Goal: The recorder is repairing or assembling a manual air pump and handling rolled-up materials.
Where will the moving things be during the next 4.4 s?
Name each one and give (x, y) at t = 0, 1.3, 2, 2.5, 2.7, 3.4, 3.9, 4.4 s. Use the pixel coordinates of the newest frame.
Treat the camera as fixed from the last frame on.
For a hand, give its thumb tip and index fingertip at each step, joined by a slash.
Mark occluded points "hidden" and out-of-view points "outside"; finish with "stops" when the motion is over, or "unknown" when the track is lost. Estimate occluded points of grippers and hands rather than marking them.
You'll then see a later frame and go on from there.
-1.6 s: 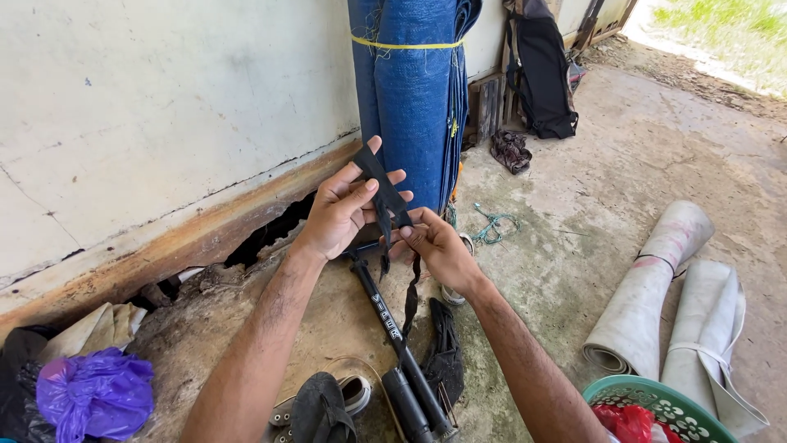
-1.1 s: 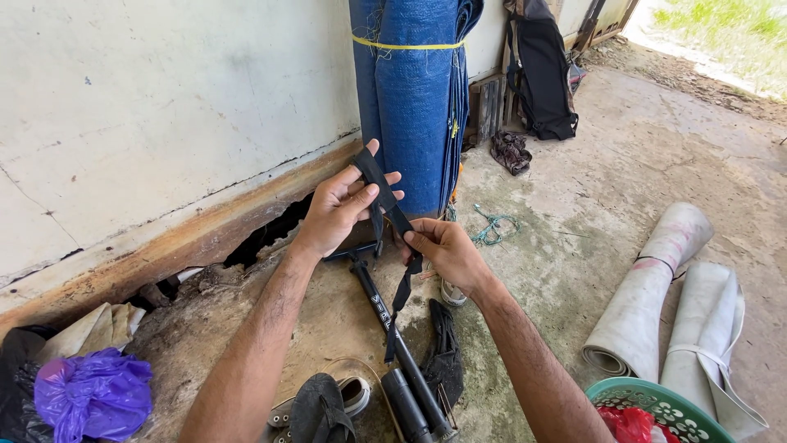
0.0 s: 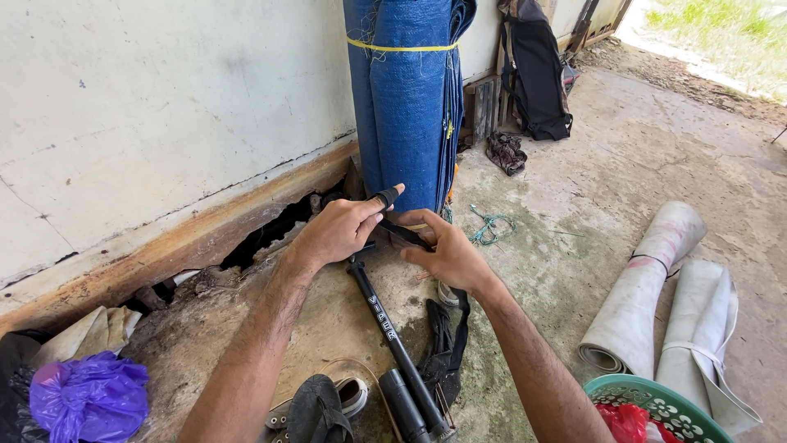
black strap with metal hooks: (386, 214) (402, 235) (419, 243) (425, 248) (429, 256) (408, 237) (405, 237) (404, 229)
left hand: (382, 215)/(399, 183) (402, 259)/(416, 221) (411, 262)/(411, 261) (418, 267)/(421, 268) (418, 278)/(423, 279) (403, 231)/(431, 210) (396, 219)/(423, 201) (392, 210)/(418, 187)
right hand: (403, 251)/(403, 221) (427, 236)/(433, 229) (440, 221)/(432, 217) (440, 232)/(433, 231) (446, 242)/(441, 242) (439, 242)/(429, 202) (435, 206)/(426, 204) (423, 210)/(424, 199)

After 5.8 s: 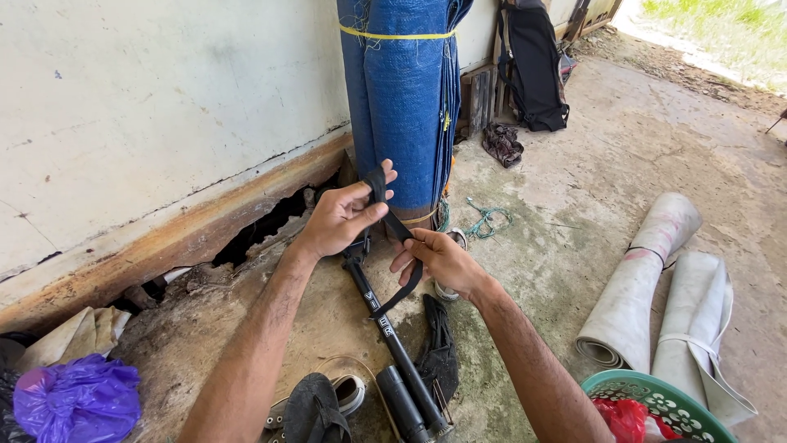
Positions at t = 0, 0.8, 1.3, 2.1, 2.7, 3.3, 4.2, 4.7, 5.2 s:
black strap with metal hooks: (381, 204) (387, 221) (394, 223) (417, 239) (417, 243) (411, 249) (420, 225) (418, 243) (408, 231)
left hand: (384, 208)/(386, 166) (385, 244)/(395, 210) (388, 235)/(393, 222) (404, 267)/(406, 267) (412, 261)/(420, 260) (408, 253)/(402, 265) (419, 244)/(422, 248) (423, 252)/(431, 253) (392, 205)/(420, 199)
right hand: (411, 241)/(399, 253) (423, 259)/(412, 257) (434, 251)/(423, 242) (467, 193)/(451, 184) (454, 203)/(455, 193) (423, 229)/(424, 240) (426, 216)/(420, 215) (428, 227)/(425, 225) (427, 218)/(406, 220)

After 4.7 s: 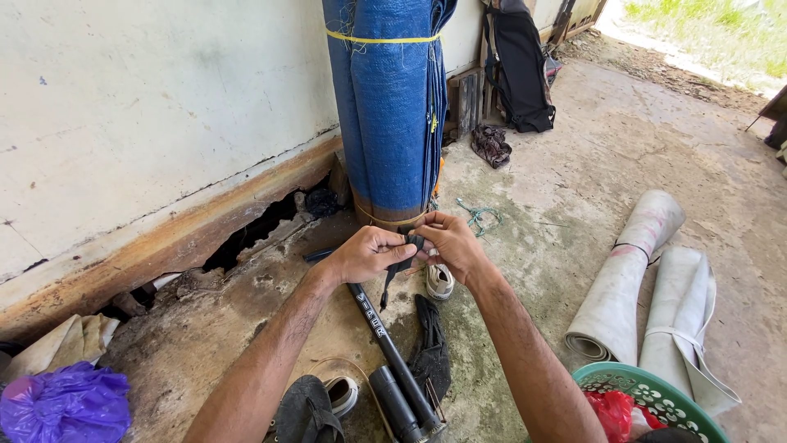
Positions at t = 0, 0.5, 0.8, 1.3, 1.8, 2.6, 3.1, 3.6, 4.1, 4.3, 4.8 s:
black strap with metal hooks: (408, 244) (397, 232) (378, 210) (374, 201) (379, 204) (394, 216) (399, 214) (382, 201) (378, 200) (376, 193) (363, 185)
left hand: (412, 252)/(421, 253) (379, 207)/(408, 200) (349, 184)/(379, 173) (342, 174)/(367, 160) (374, 191)/(388, 176) (396, 206)/(412, 196) (407, 224)/(415, 191) (382, 198)/(385, 162) (368, 189)/(372, 158) (368, 186)/(369, 152) (350, 173)/(345, 141)
right hand: (417, 228)/(414, 226) (416, 218)/(396, 222) (410, 233)/(394, 219) (395, 237)/(378, 233) (401, 224)/(396, 220) (402, 221)/(403, 211) (410, 210)/(419, 210) (386, 251)/(381, 256) (409, 239)/(404, 232) (404, 248)/(397, 240) (403, 241)/(395, 228)

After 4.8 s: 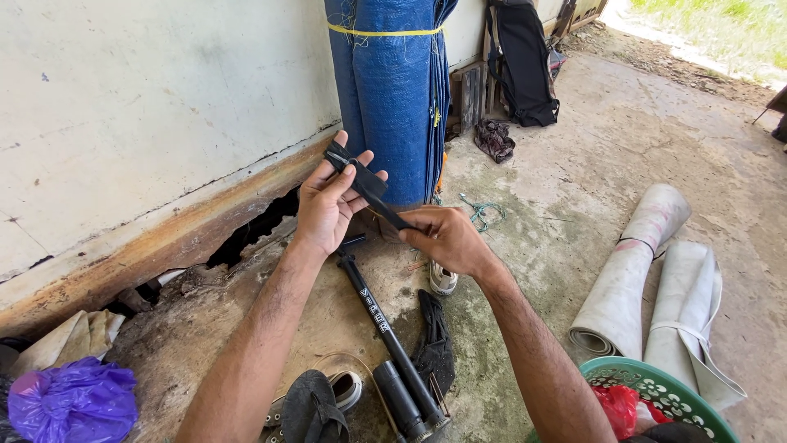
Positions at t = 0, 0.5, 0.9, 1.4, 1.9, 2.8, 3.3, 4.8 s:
black strap with metal hooks: (363, 180) (382, 198) (395, 225) (401, 247) (391, 257) (380, 258) (389, 242) (428, 236)
left hand: (350, 167)/(345, 135) (375, 189)/(385, 157) (389, 215)/(409, 196) (401, 245)/(424, 233) (406, 256)/(414, 252) (402, 264)/(398, 266) (406, 262)/(390, 260) (420, 234)/(423, 210)
right hand: (404, 237)/(395, 224) (420, 216)/(415, 207) (425, 216)/(409, 206) (420, 217)/(414, 209) (400, 256)/(399, 218) (401, 253)/(400, 241) (403, 247)/(403, 236) (455, 232)/(451, 224)

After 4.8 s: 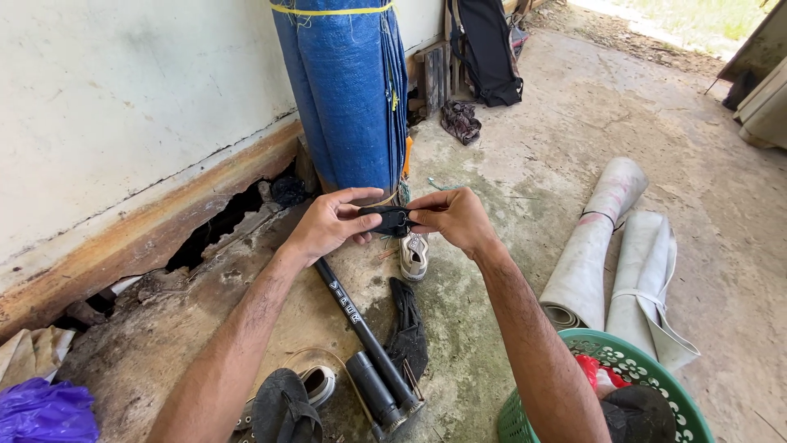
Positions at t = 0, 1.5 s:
black strap with metal hooks: (387, 221) (234, 249)
left hand: (378, 220)/(381, 196) (211, 238)/(213, 233)
right hand: (414, 215)/(410, 208) (261, 229)/(250, 226)

